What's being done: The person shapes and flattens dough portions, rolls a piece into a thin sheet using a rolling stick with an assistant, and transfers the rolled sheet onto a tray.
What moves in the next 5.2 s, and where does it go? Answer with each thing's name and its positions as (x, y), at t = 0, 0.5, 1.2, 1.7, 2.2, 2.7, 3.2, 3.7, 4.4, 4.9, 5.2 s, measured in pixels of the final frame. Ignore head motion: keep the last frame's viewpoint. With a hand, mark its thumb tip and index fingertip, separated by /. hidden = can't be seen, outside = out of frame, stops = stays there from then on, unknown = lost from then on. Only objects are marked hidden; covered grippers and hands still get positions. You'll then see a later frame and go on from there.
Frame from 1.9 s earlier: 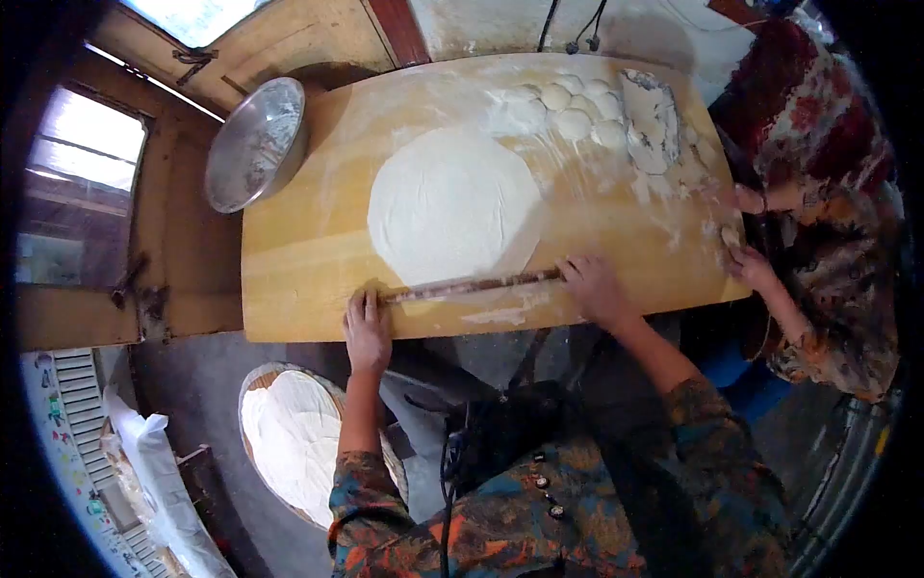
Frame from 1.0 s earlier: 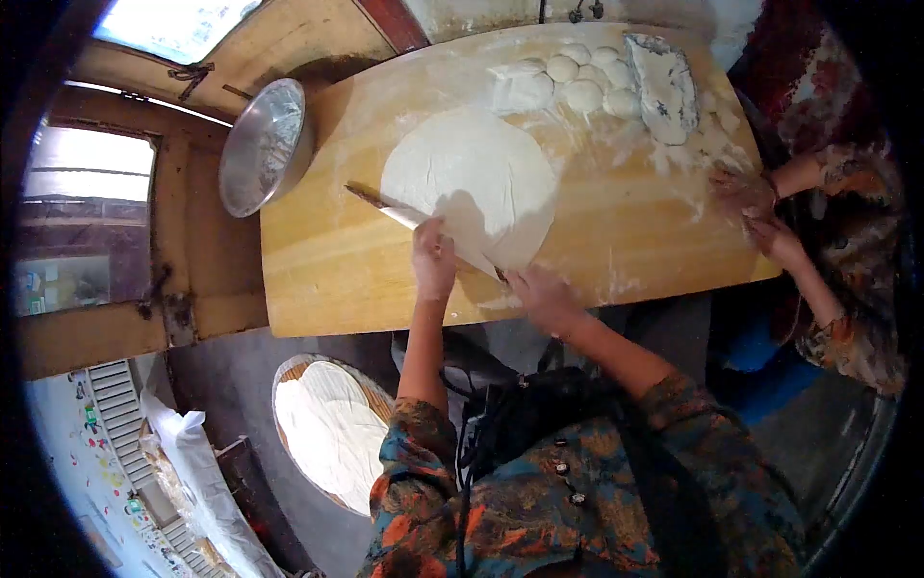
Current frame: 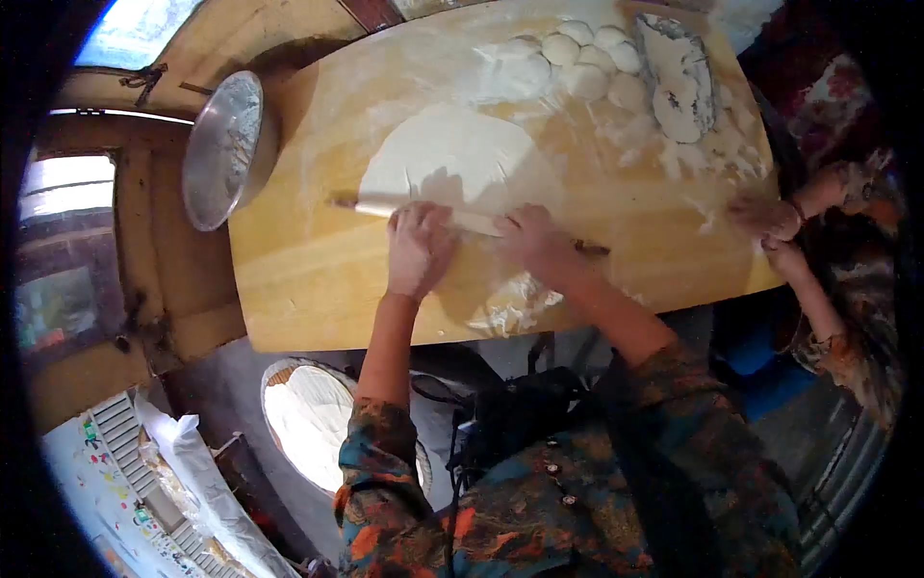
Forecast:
long wooden rolling stick: (465, 221) (500, 248) (442, 140) (437, 142) (487, 273) (485, 280) (468, 293) (458, 314) (497, 254) (507, 229) (505, 205)
thin round dough sheet: (459, 176) (481, 223) (441, 141) (435, 142) (467, 218) (474, 242) (480, 235) (475, 235) (477, 204) (488, 210) (487, 198)
left hand: (447, 233)/(449, 212) (464, 287)/(451, 247) (361, 140)/(336, 114) (358, 201)/(338, 179) (394, 323)/(377, 299) (398, 332)/(378, 326) (449, 300)/(444, 288) (442, 319)/(428, 290) (456, 257)/(458, 238) (462, 261)/(446, 223) (462, 227)/(438, 183)
right hand: (509, 250)/(501, 225) (547, 260)/(544, 209) (497, 82)/(490, 49) (544, 131)/(537, 95) (595, 261)/(594, 236) (602, 316)/(594, 301) (570, 350)/(560, 326) (558, 366)/(532, 355) (543, 280)/(533, 256) (537, 260)/(535, 213) (539, 221)/(528, 173)

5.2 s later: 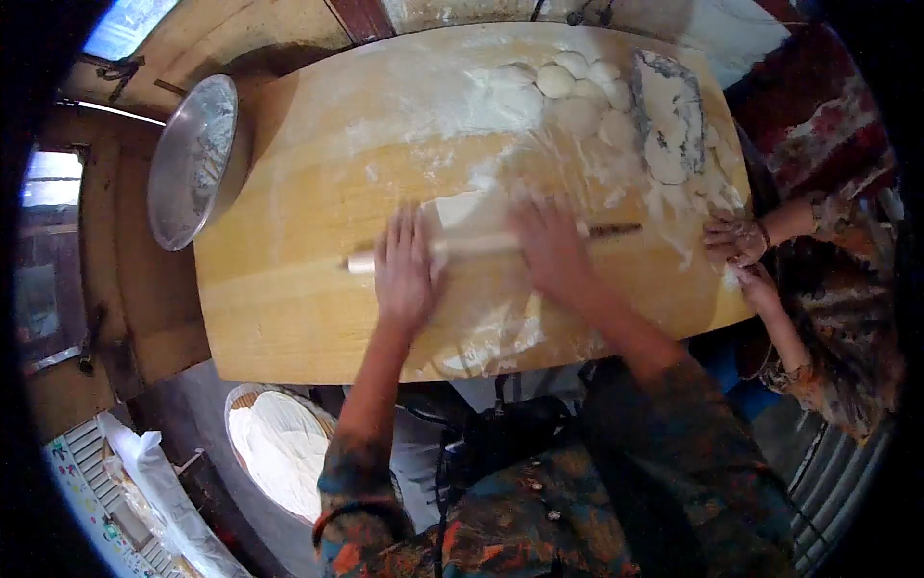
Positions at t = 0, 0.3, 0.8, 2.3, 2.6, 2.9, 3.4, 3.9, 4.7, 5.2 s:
long wooden rolling stick: (488, 244) (474, 188) (458, 171) (469, 257) (453, 272) (465, 261) (482, 262) (463, 285) (457, 328) (418, 375)
thin round dough sheet: (469, 236) (457, 193) (452, 167) (458, 262) (454, 252) (453, 253) (504, 229) (447, 264) (425, 284) (379, 301)
left hand: (442, 265)/(419, 219) (402, 164)/(376, 128) (361, 202)/(335, 176) (410, 344)/(380, 353) (381, 307)/(357, 311) (386, 311)/(370, 321) (399, 276)/(411, 265) (563, 377)/(570, 365) (551, 430)/(562, 394) (553, 470)/(573, 425)
right hand: (520, 261)/(513, 212) (515, 158)/(513, 122) (580, 178)/(581, 150) (577, 324)/(571, 293) (543, 359)/(533, 333) (568, 339)/(556, 310) (580, 318)/(566, 294) (554, 350)/(552, 316) (561, 396)/(559, 365) (564, 422)/(567, 394)

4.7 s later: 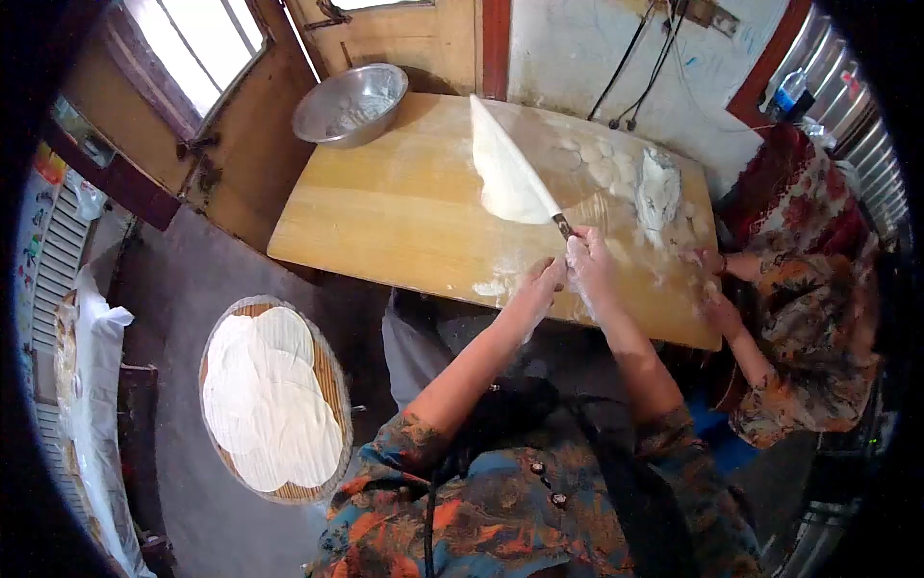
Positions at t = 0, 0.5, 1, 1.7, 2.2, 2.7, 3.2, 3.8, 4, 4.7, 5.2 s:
long wooden rolling stick: (525, 173) (510, 167) (369, 169) (305, 342) (298, 390) (295, 411) (292, 419) (289, 421) (285, 424) (273, 440) (250, 430)
thin round dough sheet: (508, 173) (494, 156) (378, 129) (318, 346) (309, 370) (309, 393) (308, 400) (308, 395) (306, 397) (299, 402) (274, 390)
left hand: (559, 259)/(565, 266) (561, 256)/(573, 258) (412, 269)/(417, 274) (338, 415)/(337, 415) (341, 439)/(345, 440) (341, 454)/(337, 458) (331, 458)/(339, 464) (329, 459)/(337, 466) (324, 463)/(331, 467) (304, 476)/(320, 471) (300, 450)/(305, 450)
right hand: (567, 241)/(567, 236) (568, 247)/(571, 237) (471, 321)/(469, 265) (468, 315)/(450, 286) (490, 316)/(476, 293) (482, 319)/(477, 310) (463, 325)/(447, 304) (481, 324)/(460, 305) (484, 325)/(464, 305) (511, 326)/(494, 304) (588, 327)/(587, 308)

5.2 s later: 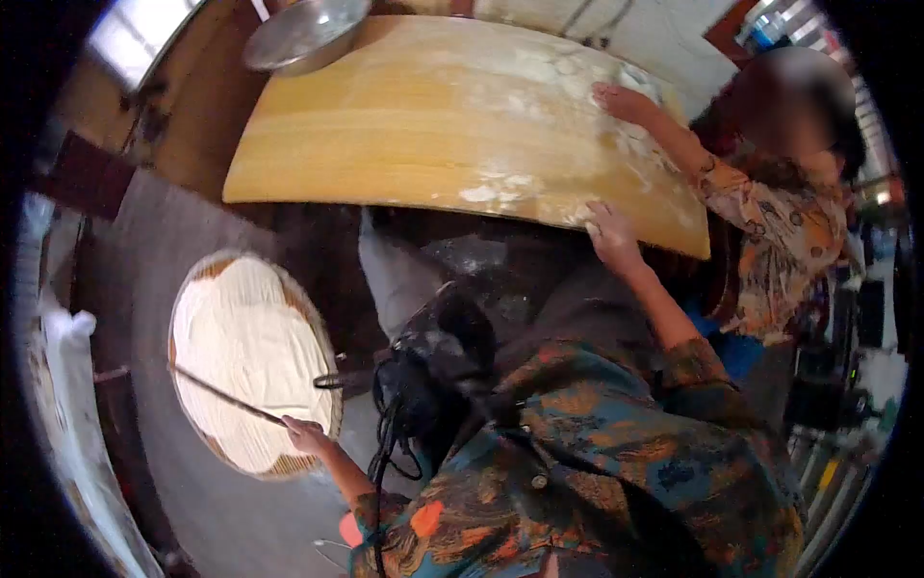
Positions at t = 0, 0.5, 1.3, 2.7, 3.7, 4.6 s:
long wooden rolling stick: (234, 400) (315, 124) (381, 83) stops
small dough ball: hidden (594, 79) (578, 83) (549, 140) (545, 152) (545, 152)
left hand: (292, 411)/(296, 410) (330, 226)/(338, 246) (379, 150)/(363, 158) stops
right hand: (593, 227)/(591, 208) (478, 244)/(466, 200) (566, 91)/(576, 89) (532, 119)/(539, 97) (640, 101)/(642, 97) (567, 133)/(563, 125)

